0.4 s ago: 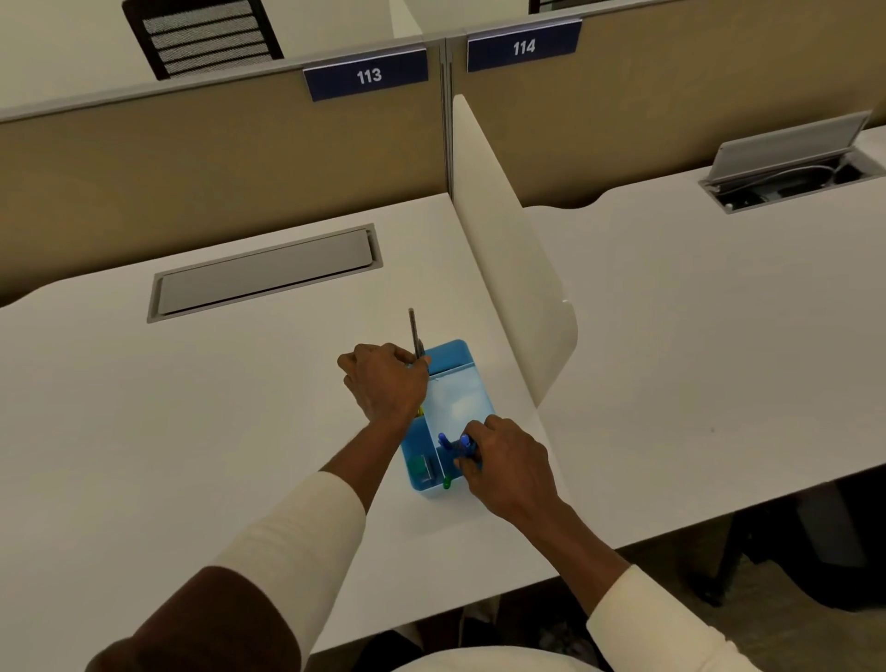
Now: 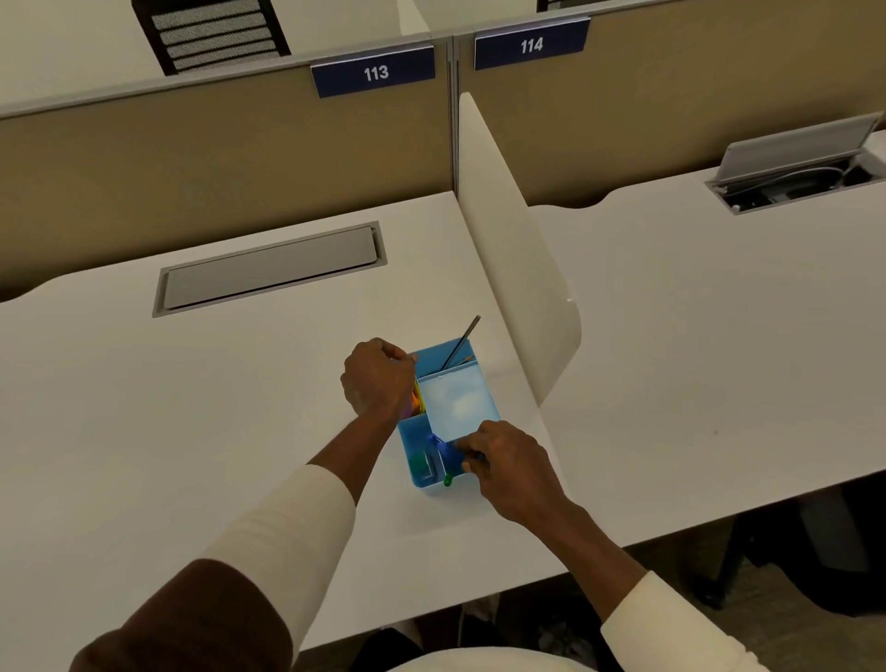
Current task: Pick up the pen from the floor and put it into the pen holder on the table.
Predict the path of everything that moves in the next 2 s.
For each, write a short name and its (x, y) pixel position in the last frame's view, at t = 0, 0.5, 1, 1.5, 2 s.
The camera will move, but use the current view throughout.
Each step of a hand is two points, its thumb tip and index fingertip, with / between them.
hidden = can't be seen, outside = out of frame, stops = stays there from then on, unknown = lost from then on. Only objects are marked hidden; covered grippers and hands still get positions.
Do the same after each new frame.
left hand: (413, 349)/(402, 359) (391, 353)/(383, 358) (389, 395)/(382, 403) (402, 418)/(391, 436) (403, 423)/(391, 444)
right hand: (460, 457)/(454, 437) (471, 464)/(474, 458) (438, 488)/(449, 426) (423, 463)/(443, 444) (433, 465)/(442, 432)

